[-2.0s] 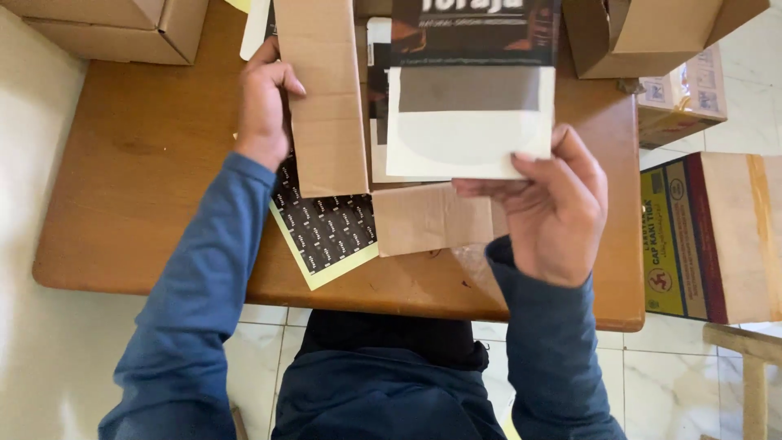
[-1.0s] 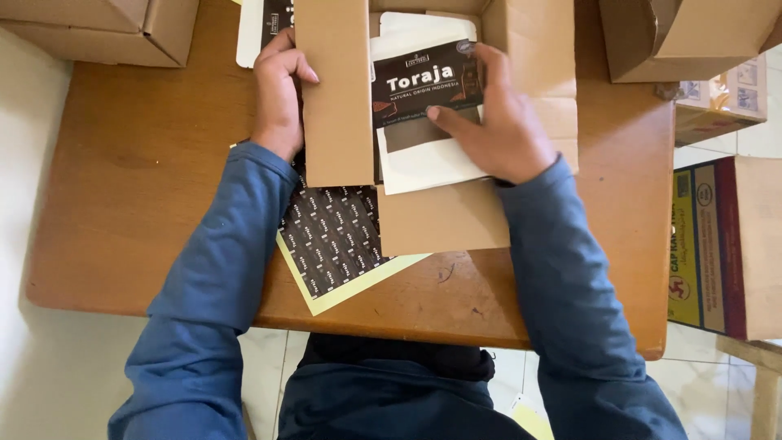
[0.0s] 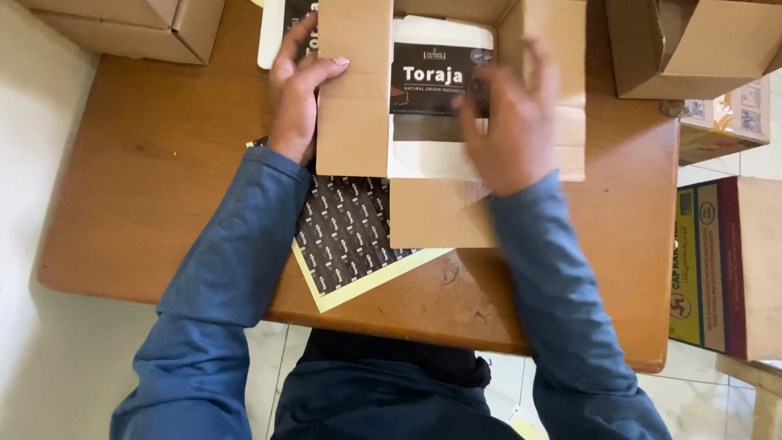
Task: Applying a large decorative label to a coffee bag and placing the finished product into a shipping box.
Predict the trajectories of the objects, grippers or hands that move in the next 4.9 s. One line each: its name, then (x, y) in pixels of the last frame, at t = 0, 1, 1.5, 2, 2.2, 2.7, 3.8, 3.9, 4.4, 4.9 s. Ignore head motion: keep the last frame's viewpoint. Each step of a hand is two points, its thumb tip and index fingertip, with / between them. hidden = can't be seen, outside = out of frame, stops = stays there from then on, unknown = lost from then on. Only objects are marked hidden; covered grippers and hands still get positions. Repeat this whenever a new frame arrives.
black and white Toraja coffee bag: (440, 95) (450, 106) (454, 95) (453, 90) (456, 93) (453, 97) (447, 72) (450, 70) (482, 70) (485, 64)
small brown cardboard shipping box: (450, 98) (465, 106) (465, 102) (472, 99) (477, 103) (471, 105) (464, 105) (466, 103) (476, 101) (471, 97)
left hand: (340, 64)/(320, 16) (372, 67)/(318, 1) (428, 162)/(361, 29) (403, 88)/(356, 21) (396, 93)/(388, 31) (427, 190)/(412, 57) (419, 136)/(377, 57) (420, 134)/(381, 55) (467, 168)/(456, 78) (464, 157)/(473, 98)
right hand: (465, 93)/(481, 69) (663, 108)/(602, 72) (539, 194)/(559, 84) (573, 116)/(666, 59) (577, 106)/(675, 74) (557, 124)/(571, 98) (563, 122)/(595, 84) (556, 123)/(614, 81) (564, 137)/(642, 86) (619, 131)/(559, 88)

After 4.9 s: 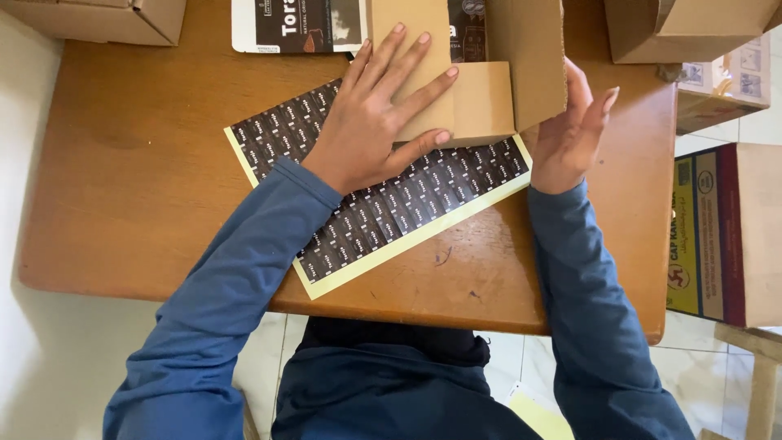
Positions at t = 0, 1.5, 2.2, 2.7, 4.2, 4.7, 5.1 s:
black and white Toraja coffee bag: (468, 32) (432, 24) (442, 52) (444, 46) (408, 54) (415, 49) hidden
small brown cardboard shipping box: (455, 68) (435, 74) (432, 102) (430, 90) (401, 89) (401, 78) (400, 79)
left hand: (450, 134)/(457, 69) (494, 149)/(463, 75) (472, 196)/(454, 94) (488, 170)/(459, 92) (485, 175)/(442, 163) (480, 170)/(448, 155) (450, 125)/(468, 122)
right hand: (612, 97)/(549, 55) (553, 82)/(549, 11) (543, 164)/(545, 56) (528, 129)/(559, 51) (492, 103)/(476, 51) (476, 97)/(476, 37) (451, 114)/(470, 44)

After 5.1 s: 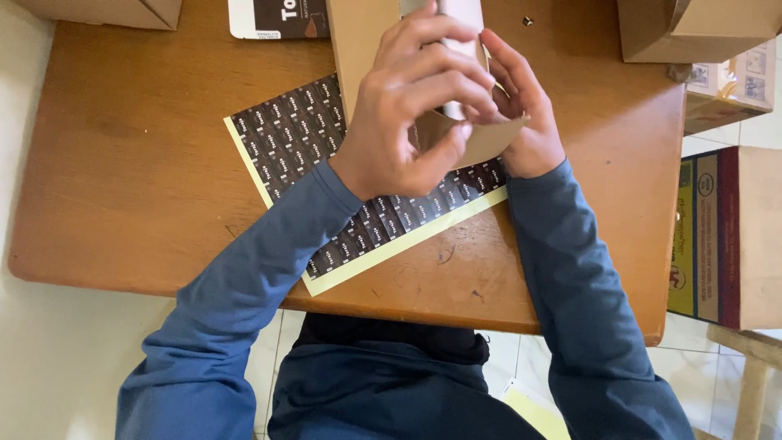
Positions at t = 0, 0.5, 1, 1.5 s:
left hand: (466, 121)/(485, 118) (468, 118)/(473, 51) (454, 82)/outside (419, 46)/outside
right hand: (462, 110)/(484, 37) (502, 68)/(481, 42) (470, 93)/(481, 45) (474, 101)/(486, 52)

